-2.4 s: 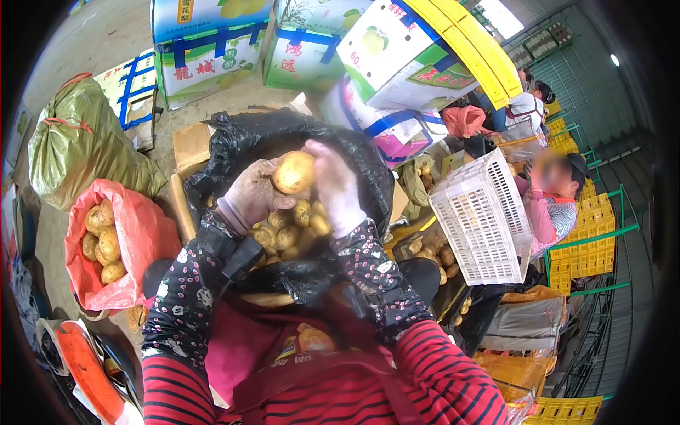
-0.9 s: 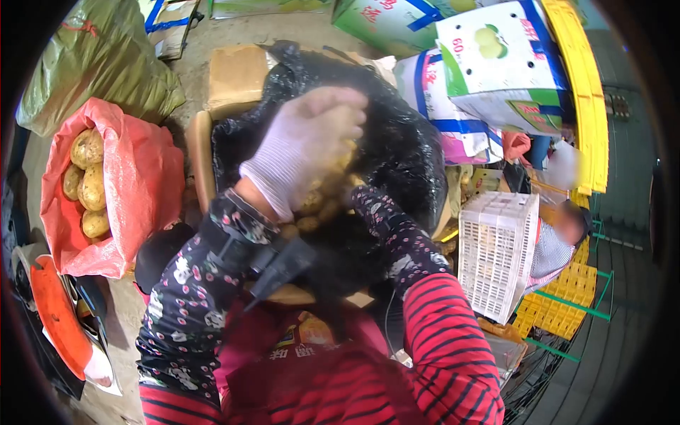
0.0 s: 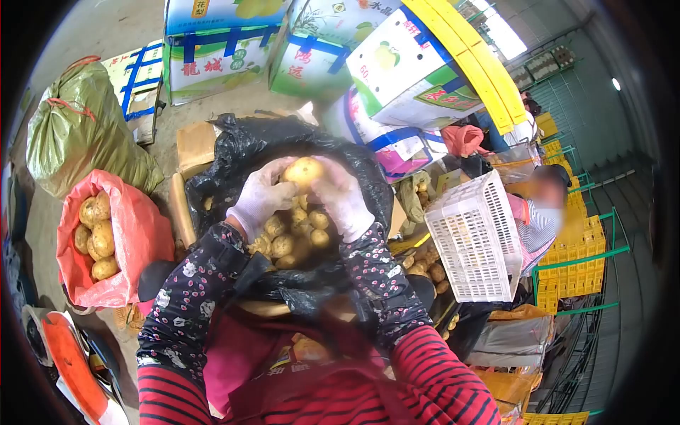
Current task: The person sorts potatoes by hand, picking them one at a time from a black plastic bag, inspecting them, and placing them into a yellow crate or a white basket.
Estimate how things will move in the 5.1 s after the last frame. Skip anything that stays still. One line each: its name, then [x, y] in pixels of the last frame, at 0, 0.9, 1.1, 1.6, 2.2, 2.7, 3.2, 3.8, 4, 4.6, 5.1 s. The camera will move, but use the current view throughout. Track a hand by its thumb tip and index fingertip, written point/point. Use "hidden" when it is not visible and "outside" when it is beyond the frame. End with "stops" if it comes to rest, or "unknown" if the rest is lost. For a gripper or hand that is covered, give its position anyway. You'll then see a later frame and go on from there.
oval yellow potato: [304, 172] [300, 183] [309, 175] [306, 178] [308, 180] [302, 179] [314, 186] hidden hidden hidden hidden
left hand: [296, 186]/[298, 162] [273, 176]/[287, 162] [287, 178]/[293, 158] [288, 179]/[295, 153] [278, 161]/[282, 150] [290, 172]/[294, 155] [290, 173]/[301, 163] [260, 161]/[261, 156] [254, 159]/[248, 159] [240, 134]/[252, 129] [235, 129]/[250, 126]
right hand: [315, 182]/[311, 160] [313, 183]/[312, 169] [308, 193]/[319, 165] [308, 199]/[320, 159] [307, 202]/[322, 163] [331, 182]/[336, 162] [306, 205]/[320, 169] [471, 270]/[473, 267] [451, 221]/[450, 219] [286, 257]/[276, 247] [290, 254]/[277, 242]

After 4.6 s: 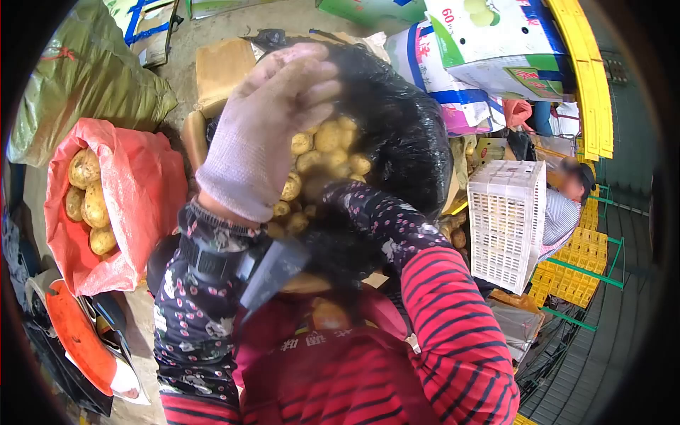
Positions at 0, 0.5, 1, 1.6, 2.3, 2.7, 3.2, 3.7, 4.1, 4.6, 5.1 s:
oval yellow potato: hidden hidden [360, 151] [382, 168] [375, 181] [378, 171] [378, 172] [381, 163] [387, 165] [380, 169] [401, 188]
left hand: [298, 61]/[315, 53] [288, 51]/[311, 48] [356, 169]/[364, 123] [385, 162]/[384, 147] [378, 176]/[380, 150] [367, 173]/[370, 142] [359, 169]/[375, 137] [347, 164]/[365, 130] [387, 177]/[388, 140] [368, 138]/[361, 162] [376, 165]/[378, 167]
right hand: [316, 208]/[305, 192] [323, 207]/[308, 188] [372, 144]/[352, 146] [405, 161]/[403, 152] [392, 183]/[389, 166] [372, 185]/[385, 153] [375, 201]/[408, 164] [383, 195]/[401, 151] [423, 172]/[396, 160] [409, 177]/[388, 156] [400, 186]/[403, 158]

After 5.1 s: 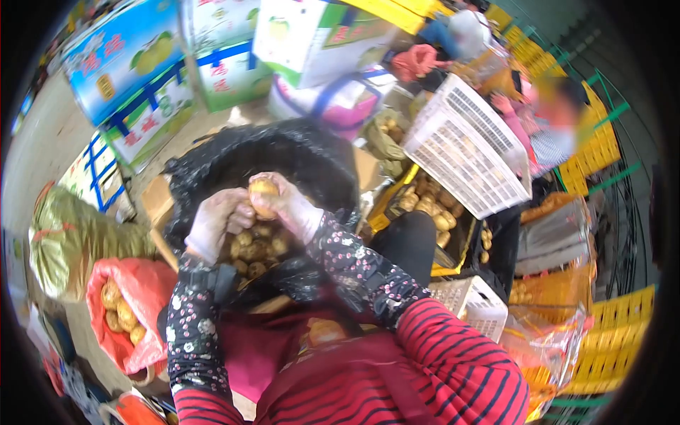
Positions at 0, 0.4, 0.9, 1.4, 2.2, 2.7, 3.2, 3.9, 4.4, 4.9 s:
oval yellow potato: [263, 195] [440, 168] [470, 220] hidden hidden hidden hidden hidden hidden hidden
large yellow potato: hidden hidden hidden hidden hidden [247, 185] [242, 193] [242, 193] [245, 197] [245, 200]
left hand: [235, 194]/[245, 195] [227, 191]/[236, 188] [220, 192]/[228, 188] [193, 185]/[202, 178] [171, 171]/[184, 165] [240, 200]/[233, 171] [229, 197]/[233, 182] [246, 214]/[232, 175] [243, 219]/[236, 176] [235, 202]/[235, 183]
right hand: [256, 195]/[255, 179] [457, 151]/[437, 147] [482, 209]/[474, 209] [400, 145]/[394, 141] [238, 234]/[234, 225] [254, 208]/[258, 160] [253, 182]/[251, 165] [241, 211]/[246, 171] [246, 209]/[248, 179] [245, 219]/[247, 173]

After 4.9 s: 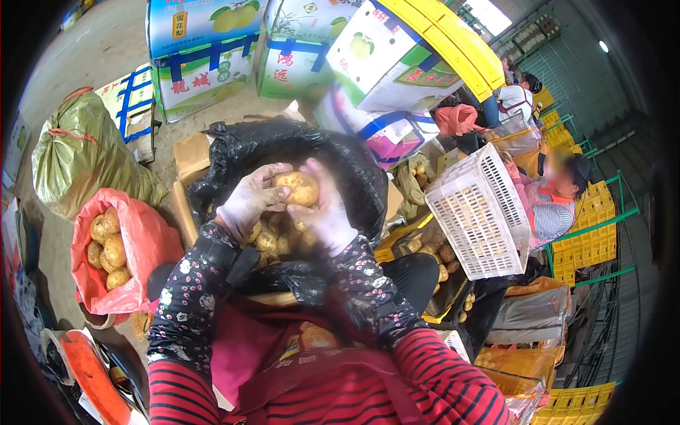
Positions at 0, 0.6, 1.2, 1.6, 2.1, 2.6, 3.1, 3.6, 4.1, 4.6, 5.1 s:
large yellow potato: [296, 189] [294, 197] [292, 198] [297, 202] [296, 210] [474, 211] hidden hidden hidden hidden hidden
left hand: [288, 187]/[290, 170] [283, 206]/[294, 176] [272, 198]/[287, 174] [277, 188]/[281, 178] [282, 184]/[278, 187] [273, 195]/[264, 191] [285, 243]/[285, 238] [294, 265]/[291, 251] [307, 254]/[304, 257] [287, 250]/[290, 250] [243, 181]/[244, 179]
right hand: [292, 207]/[309, 165] [291, 215]/[304, 179] [296, 216]/[306, 179] [300, 226]/[307, 187] [297, 232]/[303, 195] [461, 222]/[477, 201] [479, 246]/[490, 247] [500, 229]/[510, 226] [498, 228]/[507, 226] [494, 227]/[508, 225] [474, 218]/[473, 211]

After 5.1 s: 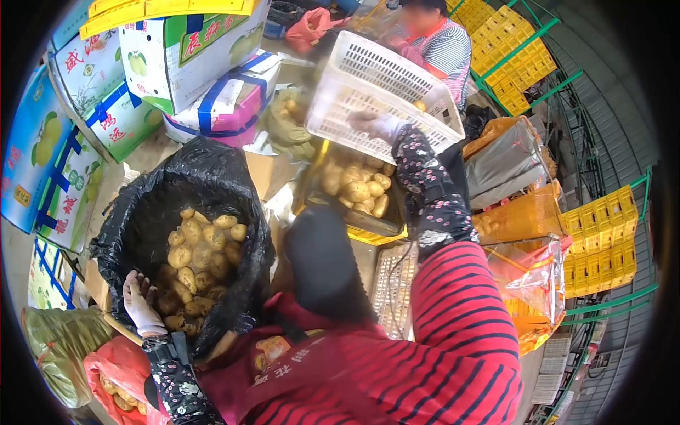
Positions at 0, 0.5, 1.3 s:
left hand: [131, 278]/[133, 272] [178, 288]/[182, 286] [193, 288]/[194, 286]
right hand: [354, 128]/[353, 120] [393, 217]/[392, 214] [351, 190]/[360, 176]

